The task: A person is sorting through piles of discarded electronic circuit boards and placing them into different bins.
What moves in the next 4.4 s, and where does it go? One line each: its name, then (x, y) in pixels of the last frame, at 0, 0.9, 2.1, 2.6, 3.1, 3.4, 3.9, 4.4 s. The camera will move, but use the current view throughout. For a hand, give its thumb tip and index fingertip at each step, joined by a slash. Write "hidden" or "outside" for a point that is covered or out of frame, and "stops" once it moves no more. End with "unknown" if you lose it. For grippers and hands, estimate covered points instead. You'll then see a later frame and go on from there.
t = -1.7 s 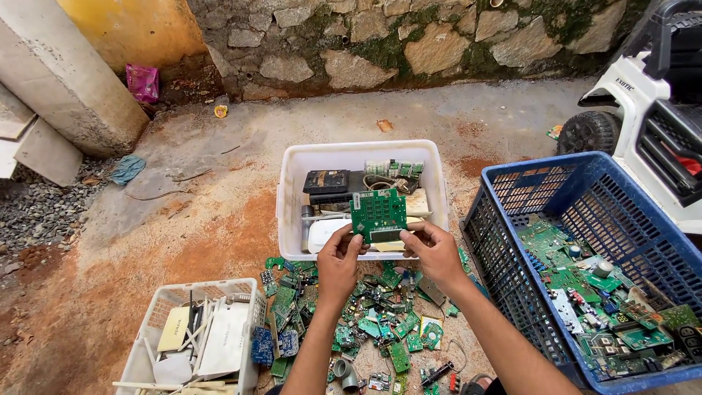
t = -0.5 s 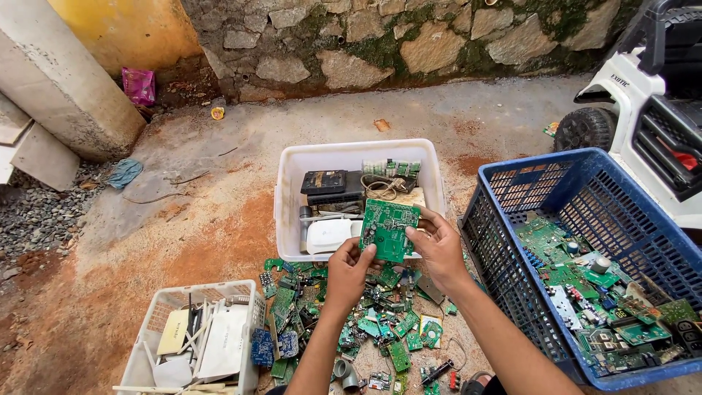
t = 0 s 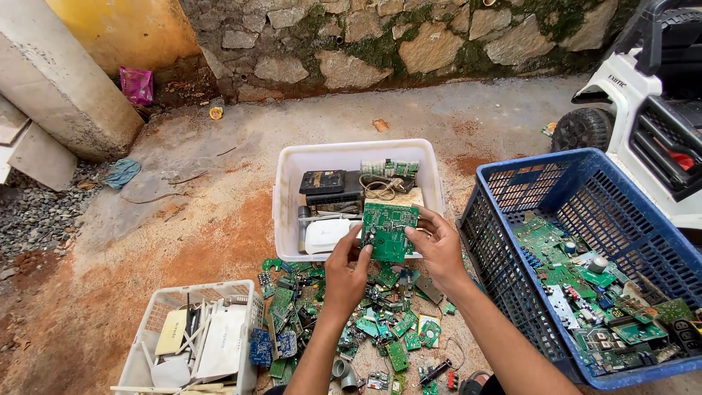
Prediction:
left hand: (366, 247)/(360, 226) (365, 248)/(368, 238) (366, 248)/(363, 243) (364, 249)/(365, 247) (365, 250)/(363, 243) (363, 249)/(363, 244) (360, 249)/(354, 235) (363, 247)/(353, 234)

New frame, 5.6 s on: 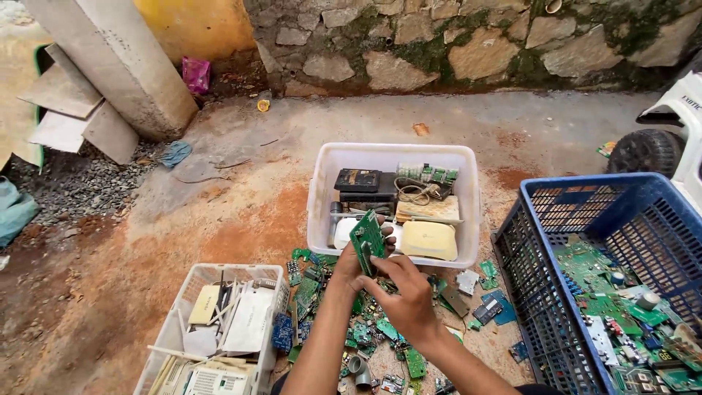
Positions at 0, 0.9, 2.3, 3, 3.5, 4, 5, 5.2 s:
large square green circuit board: (367, 241) (403, 222) (403, 231) (617, 309) outside outside hidden hidden
left hand: (374, 227)/(384, 220) (386, 240)/(383, 233) (379, 246)/(377, 235) (344, 260)/(339, 244) unknown
right hand: (363, 279)/(373, 257) (426, 223)/(423, 214) (435, 246)/(433, 239) (646, 338)/(654, 334) outside outside (401, 374)/(393, 383) (411, 394)/(409, 386)

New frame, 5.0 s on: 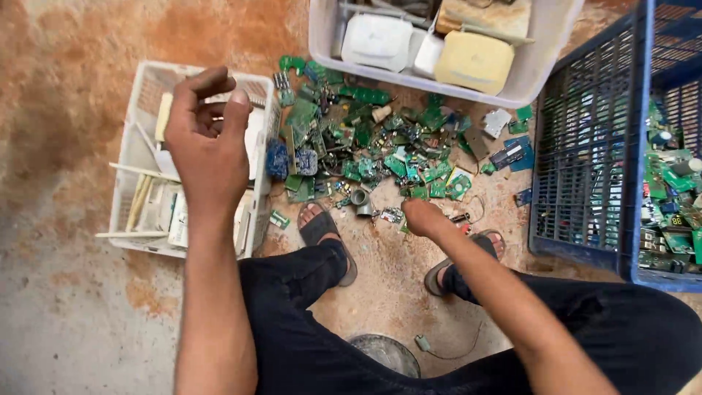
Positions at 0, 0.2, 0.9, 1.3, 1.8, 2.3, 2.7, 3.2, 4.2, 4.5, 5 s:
small olive-green circuit board with black wire: (418, 193) (418, 193) (416, 208) (411, 184) (490, 134) (523, 110) (520, 111) (544, 110) (536, 115) (540, 116) (543, 122)
left hand: (238, 93)/(225, 72) (234, 98)/(216, 78) (274, 103)/(257, 81) (364, 134)/(357, 111) (484, 140)/(476, 126) (520, 134)/(513, 102) (502, 115)/(520, 109) (518, 120)/(540, 119) (520, 132)/(548, 100) (522, 138)/(545, 112) (534, 140)/(554, 120)
right hand: (422, 217)/(412, 223) (422, 231)/(421, 223) (416, 216)/(420, 212) (414, 195)/(425, 180) (511, 146)/(518, 97) (567, 128)/(567, 104) (565, 125)/(564, 110) (578, 121)/(602, 87) (569, 126)/(592, 95) (579, 122)/(598, 95) (578, 125)/(595, 102)

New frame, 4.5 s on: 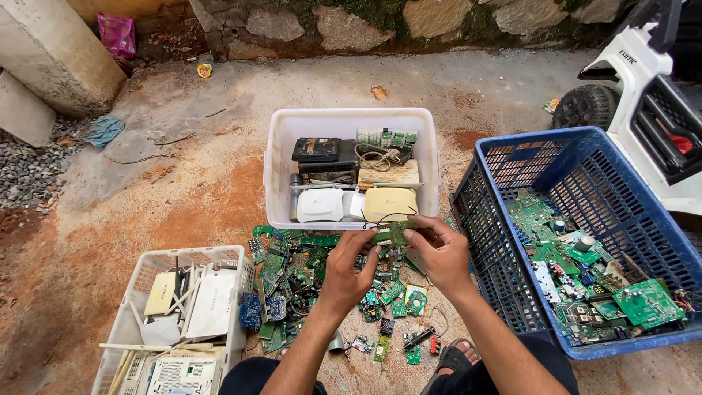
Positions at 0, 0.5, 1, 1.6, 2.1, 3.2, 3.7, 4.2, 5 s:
small olive-green circuit board with black wire: (393, 233) (395, 236) (385, 235) (382, 238) (380, 230) (195, 299) (176, 331) hidden hidden
left hand: (376, 248)/(377, 231) (379, 248)/(381, 234) (367, 243)/(366, 223) (367, 241)/(355, 223) (360, 234)/(358, 224) (181, 303)/(185, 300) (171, 344)/(165, 344) (177, 311)/(171, 306) outside
right hand: (406, 232)/(411, 215) (407, 233)/(412, 219) (397, 242)/(398, 231) (388, 244)/(389, 232) (393, 229)/(401, 216) (369, 261)/(369, 252) unknown

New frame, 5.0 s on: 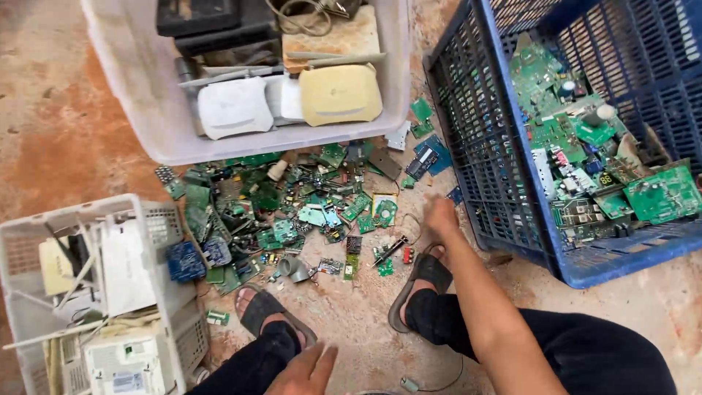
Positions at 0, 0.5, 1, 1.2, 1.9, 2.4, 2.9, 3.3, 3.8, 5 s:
rectangular blue circuit board: (435, 155) (424, 144) (412, 199) (383, 221) (386, 228) stops
dark rectangular electronic module: (422, 163) (418, 160) (407, 181) (382, 201) (380, 195) stops
small blue circuit board: (455, 195) (455, 195) (455, 195) (455, 195) (456, 195) (434, 205) (355, 208) (257, 330) (281, 331) (281, 239)
right hand: (426, 206)/(424, 199) (424, 156)/(436, 128) (405, 188)/(415, 169) (398, 216)/(394, 194) (437, 215)/(451, 199) (429, 216)/(438, 204) (367, 209)/(363, 198) (297, 291)/(285, 254) (322, 278)/(314, 248) (316, 220)/(307, 206)

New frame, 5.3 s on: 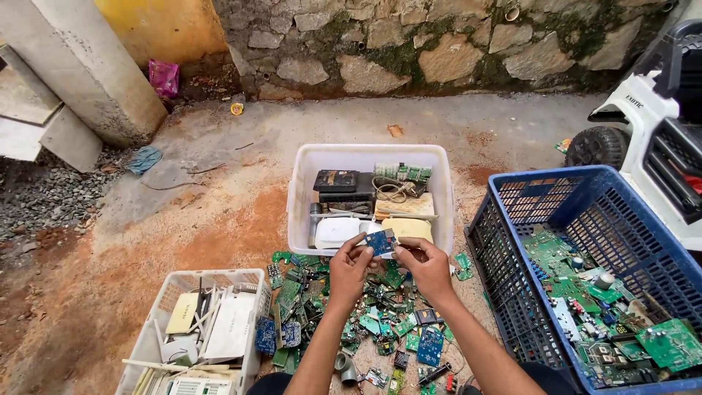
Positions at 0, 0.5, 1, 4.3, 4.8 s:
left hand: (369, 250)/(364, 234) (367, 254)/(362, 237) (384, 262)/(386, 245) unknown
right hand: (395, 251)/(398, 238) (391, 257)/(393, 245) (406, 243)/(396, 237) (454, 313)/(454, 314) (462, 279)/(468, 268)

